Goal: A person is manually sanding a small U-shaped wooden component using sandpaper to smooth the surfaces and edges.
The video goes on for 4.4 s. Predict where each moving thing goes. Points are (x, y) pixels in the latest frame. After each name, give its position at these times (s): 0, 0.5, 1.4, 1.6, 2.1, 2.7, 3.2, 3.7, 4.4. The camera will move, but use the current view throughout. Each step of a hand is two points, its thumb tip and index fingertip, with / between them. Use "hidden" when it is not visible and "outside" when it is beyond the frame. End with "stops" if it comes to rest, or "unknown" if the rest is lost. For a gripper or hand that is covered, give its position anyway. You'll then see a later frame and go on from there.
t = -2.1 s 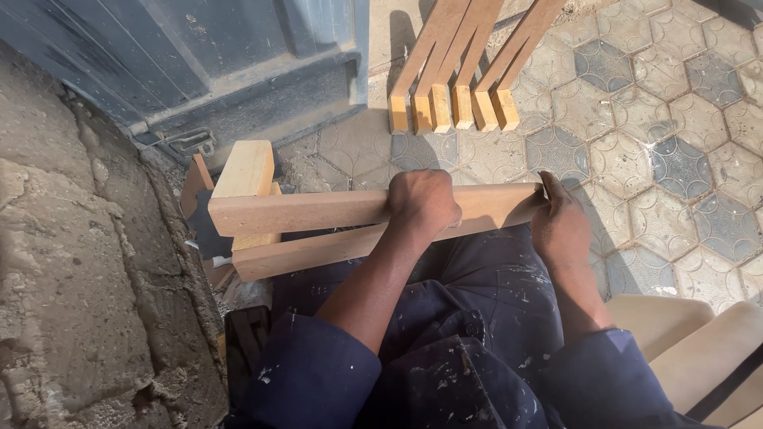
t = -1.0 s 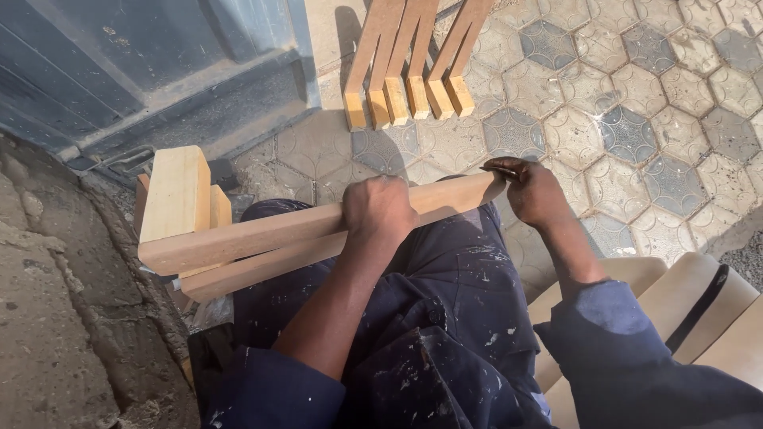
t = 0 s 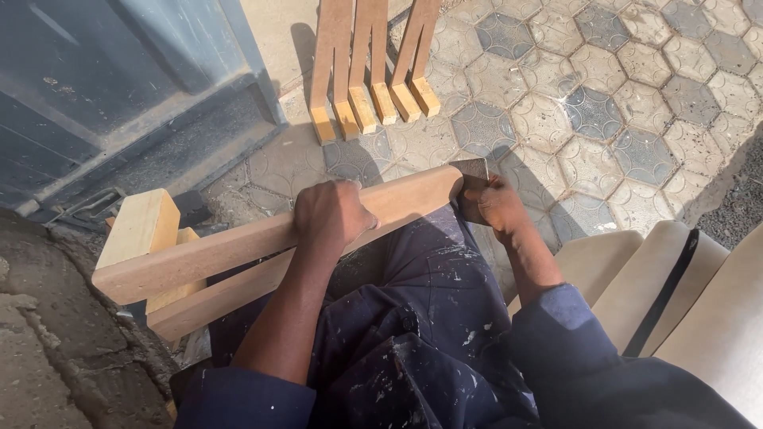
forked wooden piece with rounded end: (280, 244) (279, 246) (280, 253) (278, 251) (277, 249) (282, 254) (294, 222) (320, 213) (360, 174)
small square of sandpaper: (472, 181) (407, 190) (404, 195) (420, 185) (434, 182) (426, 186) (487, 201) (480, 203) (459, 188)
left hand: (363, 217)/(349, 209) (361, 217)/(349, 211) (357, 220)/(345, 215) (358, 222)/(347, 216) (356, 221)/(347, 214) (374, 229)/(348, 184) (415, 197)/(389, 172) (435, 178)/(391, 201) (397, 122)/(359, 157)
right hand: (469, 198)/(463, 184) (412, 202)/(382, 174) (417, 204)/(381, 184) (435, 208)/(402, 170) (452, 196)/(418, 164) (447, 196)/(412, 172) (490, 203)/(483, 191) (486, 186)/(473, 199) (430, 187)/(430, 184)

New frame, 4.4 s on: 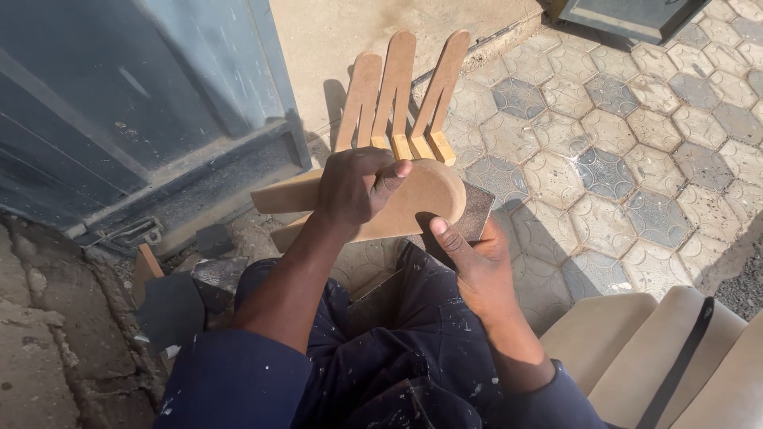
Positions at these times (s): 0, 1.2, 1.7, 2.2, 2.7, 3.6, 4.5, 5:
forked wooden piece with rounded end: (376, 205) (302, 240) (342, 222) (305, 222) (300, 226) (285, 214) stops
small square of sandpaper: (463, 222) (317, 206) (344, 173) (334, 213) (348, 215) (313, 220) (305, 218) (339, 196)
left hand: (410, 162)/(375, 191) (287, 206)/(316, 227) (317, 217)/(338, 249) (310, 218)/(311, 229) (306, 222)/(310, 229) (305, 209)/(305, 218) stops
right hand: (437, 219)/(437, 217) (297, 229)/(315, 232) (324, 182)/(340, 185) (329, 200)/(334, 204) (343, 207)/(359, 182) (289, 226)/(320, 199) (292, 235)/(301, 207) (335, 198)/(344, 192)

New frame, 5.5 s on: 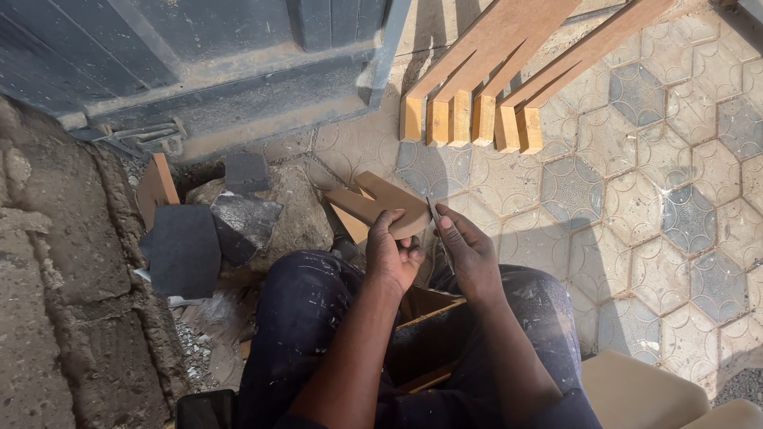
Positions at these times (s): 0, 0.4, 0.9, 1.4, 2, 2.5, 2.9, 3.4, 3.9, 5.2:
forked wooden piece with rounded end: (383, 206) (381, 205) (377, 204) (375, 204) (381, 205) (383, 205) (375, 203) (376, 203) (365, 200) (369, 204)
small square of sandpaper: (435, 223) (436, 232) (423, 230) (411, 230) (432, 215) (436, 221) (417, 228) (408, 229) (391, 227) (401, 225)
left hand: (400, 206)/(398, 223) (401, 206)/(399, 223) (400, 206)/(397, 220) (398, 200)/(396, 213) (402, 205)/(399, 222) (401, 205)/(397, 224) (399, 199)/(397, 215) (388, 203)/(390, 220) stops
right hand: (443, 217)/(439, 206) (434, 222)/(442, 203) (405, 237)/(426, 200) (391, 249)/(412, 204) (427, 222)/(438, 201) (439, 222)/(435, 206) (401, 244)/(415, 206) (407, 251)/(407, 219) (372, 246)/(384, 209) (386, 246)/(398, 211)

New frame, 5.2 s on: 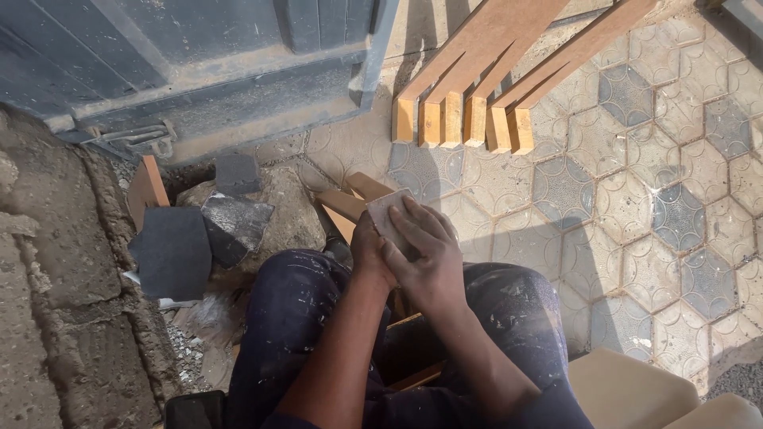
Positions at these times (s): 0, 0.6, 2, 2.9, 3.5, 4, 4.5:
forked wooden piece with rounded end: (362, 201) (379, 204) stops
small square of sandpaper: (393, 220) (431, 206) (442, 228) (432, 223) (423, 233) (428, 219) (422, 241)
left hand: (378, 199)/(384, 217) (388, 205)/(391, 218) (395, 209)/(396, 224) stops
right hand: (379, 241)/(390, 207) (431, 204)/(440, 193) (451, 208)/(450, 202) (429, 235)/(433, 220) (415, 249)/(424, 222) (428, 230)/(433, 211) (401, 251)/(423, 222)

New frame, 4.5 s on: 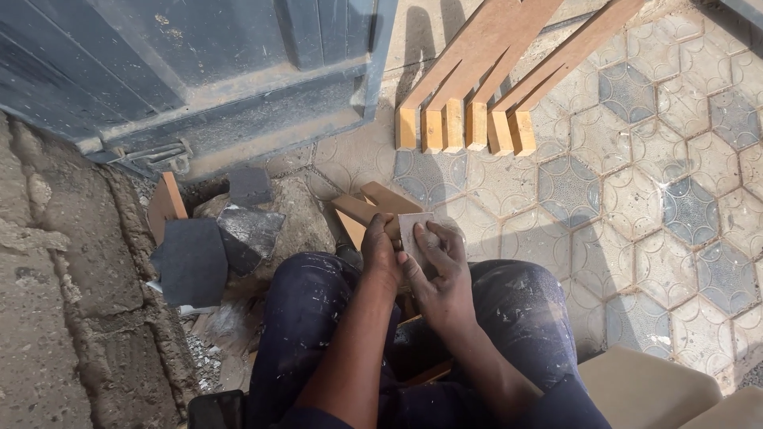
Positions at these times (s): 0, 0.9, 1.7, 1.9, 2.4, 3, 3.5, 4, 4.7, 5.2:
small square of sandpaper: (416, 241) (422, 217) (425, 221) (402, 246) (429, 237) (419, 228) (424, 244) (412, 237) (420, 220) (404, 252)
left hand: (388, 212)/(386, 226) (384, 214)/(387, 227) (384, 209)/(388, 224) (391, 209)/(391, 222) (389, 214)/(387, 229) (391, 213)/(390, 226) (391, 214)/(392, 227) (394, 213)/(390, 223) (387, 212)/(388, 224) (399, 213)/(402, 221)
right hand: (396, 251)/(416, 222) (423, 230)/(426, 214) (429, 228)/(426, 214) (384, 273)/(397, 235) (432, 221)/(425, 214) (418, 237)/(426, 208) (433, 224)/(419, 216) (393, 253)/(413, 214) (414, 229)/(425, 211) (421, 236)/(413, 222)

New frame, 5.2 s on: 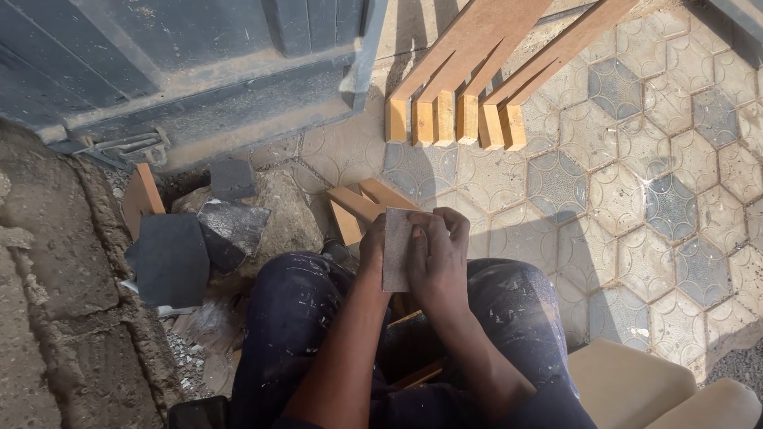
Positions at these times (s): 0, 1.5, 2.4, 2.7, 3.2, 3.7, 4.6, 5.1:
forked wooden piece with rounded end: (368, 205) (380, 207) (380, 204) (382, 202) (401, 202) (403, 195) (402, 201) (387, 199)
small square of sandpaper: (402, 249) (431, 207) (419, 223) (420, 230) (453, 209) (452, 222) (449, 217) (433, 218)
right hand: (420, 232)/(412, 218) (427, 216)/(435, 193) (401, 237)/(423, 196) (400, 243)/(421, 198) (448, 217)/(456, 191) (438, 238)/(453, 195) (441, 223)/(453, 193) (415, 227)/(438, 187)

